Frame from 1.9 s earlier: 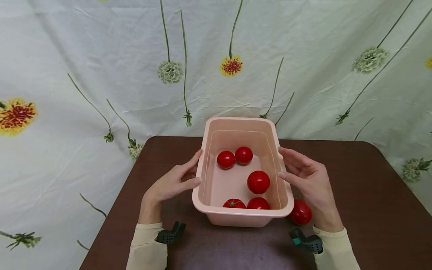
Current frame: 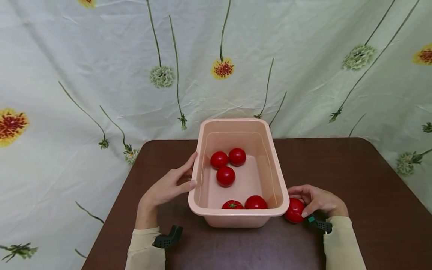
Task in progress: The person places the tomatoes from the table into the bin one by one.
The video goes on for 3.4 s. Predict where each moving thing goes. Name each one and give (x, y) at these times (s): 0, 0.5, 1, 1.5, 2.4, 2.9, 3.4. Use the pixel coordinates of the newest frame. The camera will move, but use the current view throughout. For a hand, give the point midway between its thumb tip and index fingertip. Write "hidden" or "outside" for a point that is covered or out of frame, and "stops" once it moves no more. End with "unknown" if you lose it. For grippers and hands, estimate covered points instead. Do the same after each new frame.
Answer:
red tomato: (294, 211) (291, 203) (291, 181) (297, 163) (281, 159) (267, 164) (261, 170)
right hand: (282, 203) (279, 195) (282, 174) (291, 154) (277, 149) (263, 155) (264, 154)

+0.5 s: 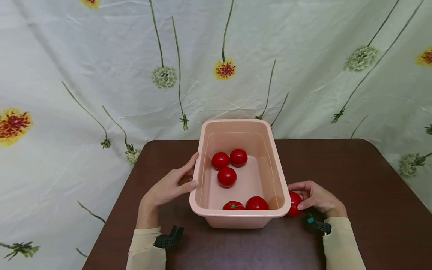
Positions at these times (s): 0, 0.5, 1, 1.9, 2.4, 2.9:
red tomato: (292, 204) (293, 182) (299, 164) (283, 160) (269, 164) (263, 171)
right hand: (280, 196) (283, 175) (292, 155) (278, 150) (265, 156) (265, 155)

